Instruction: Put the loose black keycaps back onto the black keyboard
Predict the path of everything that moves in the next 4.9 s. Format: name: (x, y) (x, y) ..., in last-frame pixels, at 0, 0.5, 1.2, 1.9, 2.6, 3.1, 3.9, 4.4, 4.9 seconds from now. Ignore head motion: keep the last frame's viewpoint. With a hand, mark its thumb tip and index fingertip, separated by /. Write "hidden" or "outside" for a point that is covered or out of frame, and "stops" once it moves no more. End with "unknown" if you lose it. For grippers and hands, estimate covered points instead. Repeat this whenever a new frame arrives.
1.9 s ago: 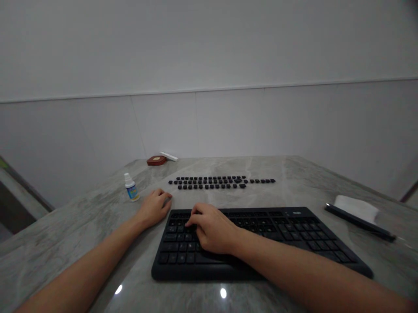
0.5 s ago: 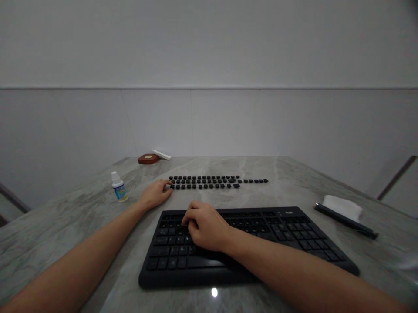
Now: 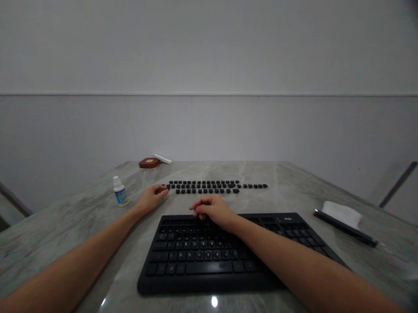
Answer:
small black keycap: (165, 188) (172, 207) (180, 220) (179, 232) stops
left hand: (171, 191)/(170, 192) (170, 212)/(171, 208) (180, 224)/(182, 220) (178, 232)/(179, 233) (176, 235)/(178, 235) stops
right hand: (196, 213)/(189, 213) (194, 213)/(188, 205) (186, 224)/(177, 217) (183, 235)/(180, 234) (183, 236)/(178, 237) (182, 237)/(179, 238) (193, 234)/(177, 239) stops

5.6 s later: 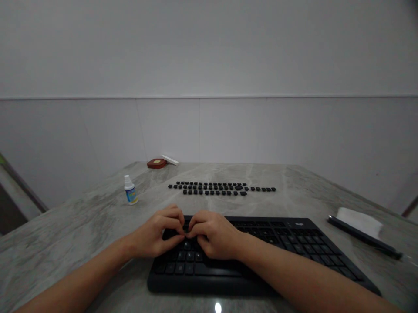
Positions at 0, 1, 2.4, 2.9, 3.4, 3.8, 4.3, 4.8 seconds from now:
small black keycap: (185, 192) (185, 192) (186, 191) (184, 195) (193, 217) (191, 218) (192, 216) (193, 227)
left hand: (183, 236)/(184, 241) (169, 200)/(170, 200) (183, 197)/(188, 191) (187, 199)/(187, 200) (191, 219)/(193, 219) (188, 221)/(194, 217) (188, 220)/(191, 219) (188, 227)/(193, 226)
right hand: (199, 236)/(187, 241) (199, 233)/(187, 238) (204, 223)/(196, 230) (205, 216)/(195, 207) (193, 224)/(192, 219) (192, 224)/(193, 224) (195, 223)/(191, 216) (194, 233)/(197, 228)

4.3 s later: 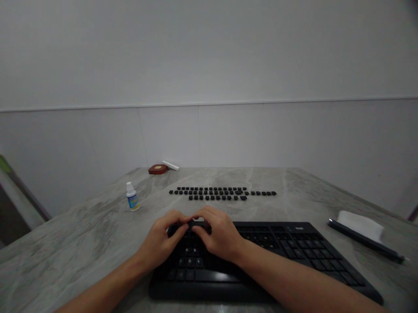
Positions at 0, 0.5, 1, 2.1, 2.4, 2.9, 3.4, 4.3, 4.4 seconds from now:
small black keycap: (191, 222) (193, 233) (195, 239) (194, 240) (195, 241) (195, 242) (195, 245) (195, 239) (195, 238)
left hand: (188, 225)/(192, 225) (189, 233)/(194, 232) (190, 243)/(195, 241) (190, 244)/(192, 251) (189, 244)/(189, 250) (189, 244)/(189, 249) (190, 249)/(195, 257) (188, 244)/(191, 249) (189, 244)/(193, 250)
right hand: (196, 228)/(192, 221) (194, 239)/(198, 234) (199, 239)/(197, 240) (202, 229)/(198, 235) (202, 242)/(198, 246) (202, 246)/(198, 249) (201, 249)/(201, 253) (203, 232)/(198, 237) (203, 232)/(198, 237)

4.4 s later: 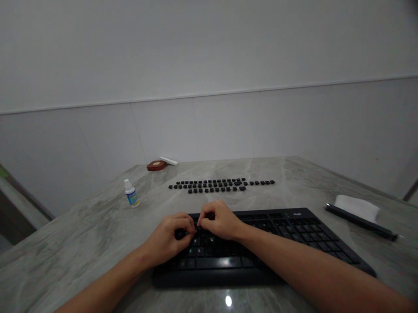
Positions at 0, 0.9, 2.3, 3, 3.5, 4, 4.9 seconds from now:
small black keycap: (190, 190) (190, 190) (189, 191) (196, 195) (206, 216) (204, 217) (202, 226)
left hand: (190, 235)/(193, 241) (193, 237)/(193, 247) (182, 212)/(186, 217) (181, 214)/(187, 215) (194, 237)/(205, 209) (194, 234)/(205, 211) (191, 226)/(204, 221)
right hand: (203, 224)/(198, 229) (199, 235)/(200, 241) (190, 191)/(191, 194) (199, 199)/(194, 190) (211, 219)/(204, 202) (210, 221)/(204, 205) (204, 235)/(203, 232)

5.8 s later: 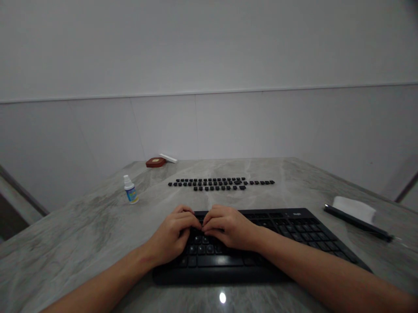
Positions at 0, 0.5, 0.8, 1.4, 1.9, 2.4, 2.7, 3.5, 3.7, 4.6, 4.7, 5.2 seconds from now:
small black keycap: (195, 189) (195, 189) (195, 189) (195, 189) (195, 189) (195, 189) (195, 189) (195, 189) (195, 189) (215, 215) stops
left hand: (187, 228)/(204, 231) (186, 229)/(204, 232) (185, 230)/(204, 232) (185, 230)/(205, 233) (195, 229)/(206, 240) (192, 228)/(202, 235) (182, 218)/(193, 219) (179, 217)/(191, 219) (179, 217)/(191, 220) (198, 236)/(213, 212) (197, 236)/(213, 213) (194, 234)/(213, 215)
right hand: (206, 232)/(203, 236) (206, 232)/(203, 236) (206, 233)/(203, 236) (206, 234)/(203, 235) (209, 237)/(209, 241) (208, 232)/(211, 238) (211, 198)/(209, 201) (196, 191)/(196, 191) (196, 193)/(194, 192) (221, 221)/(215, 204) (220, 220)/(214, 203) (218, 219)/(213, 209)

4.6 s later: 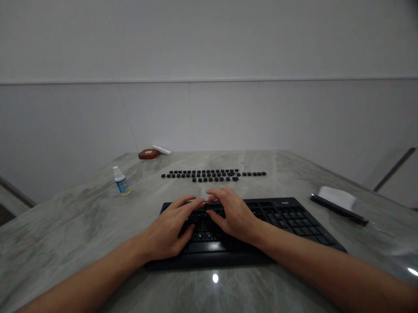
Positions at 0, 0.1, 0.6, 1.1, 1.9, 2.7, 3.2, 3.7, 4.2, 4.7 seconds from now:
small black keycap: (206, 205) (207, 207) (205, 206) (201, 215) (200, 217) (200, 217) (201, 218) stops
left hand: (190, 226)/(205, 203) (188, 226)/(205, 203) (185, 224)/(205, 206) (185, 222)/(202, 218) (187, 222)/(202, 219) (187, 221)/(204, 219) (186, 223)/(205, 220) (190, 224)/(207, 224) stops
right hand: (212, 211)/(206, 195) (211, 210)/(206, 194) (210, 210)/(204, 200) (203, 221)/(203, 222) (204, 222)/(204, 225) (206, 223)/(203, 225) (207, 222)/(203, 226) (215, 218)/(218, 228) (207, 231)/(215, 238) (210, 224)/(217, 232)

